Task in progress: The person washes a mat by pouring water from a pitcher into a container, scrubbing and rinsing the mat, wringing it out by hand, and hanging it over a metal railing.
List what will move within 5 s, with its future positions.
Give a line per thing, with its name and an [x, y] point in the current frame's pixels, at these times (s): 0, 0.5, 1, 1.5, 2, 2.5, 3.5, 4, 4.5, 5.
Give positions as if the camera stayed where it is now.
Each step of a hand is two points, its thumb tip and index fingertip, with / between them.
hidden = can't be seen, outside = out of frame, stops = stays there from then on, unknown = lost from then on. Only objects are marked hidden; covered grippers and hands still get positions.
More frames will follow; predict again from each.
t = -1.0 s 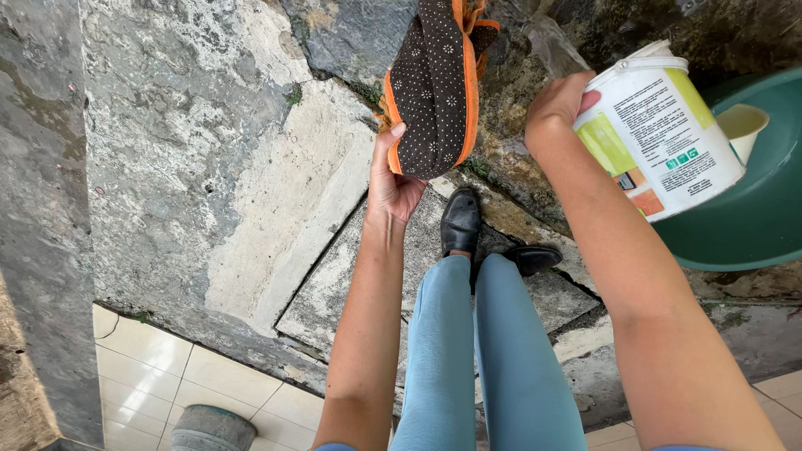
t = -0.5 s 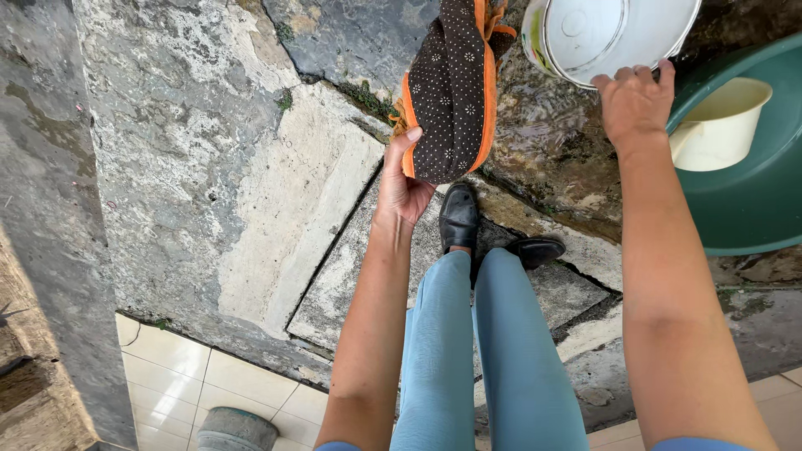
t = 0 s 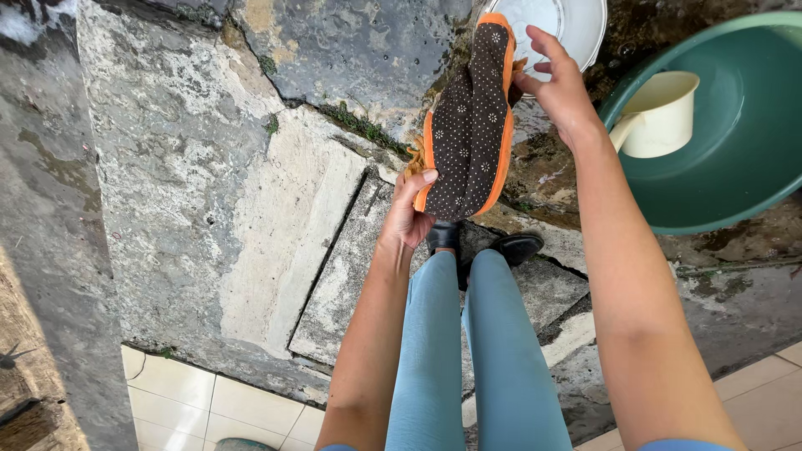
orange shaggy mat with dark dotted backing: [467, 123] [536, 177] [656, 235] [754, 238] outside outside hidden hidden hidden hidden
left hand: [431, 173]/[433, 157] [466, 226]/[482, 191] [528, 244]/[529, 210] [594, 207]/[583, 169] [702, 198]/[673, 84] unknown
right hand: [521, 73]/[526, 36] [628, 145]/[612, 102] [778, 291]/outside outside outside unknown

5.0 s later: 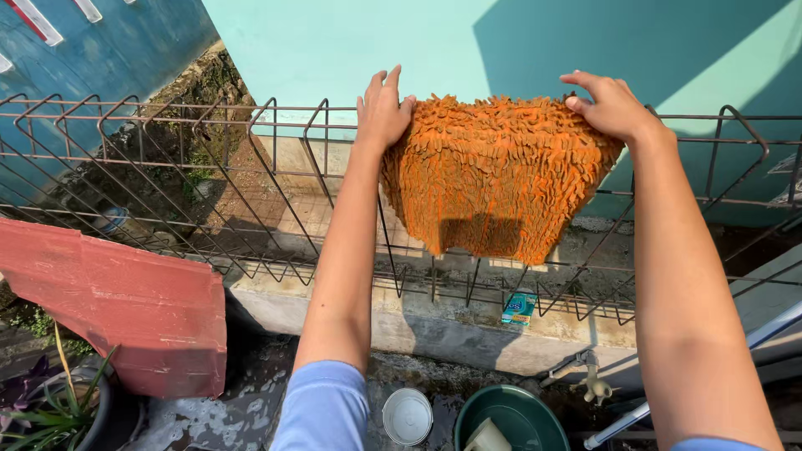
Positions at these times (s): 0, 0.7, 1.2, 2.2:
left hand: [411, 99]/[395, 62] [376, 119]/[364, 98] [357, 124]/[359, 108] [425, 152]/[403, 109]
right hand: [572, 98]/[578, 58] [607, 135]/[622, 119] [611, 127]/[623, 111] [553, 168]/[573, 122]

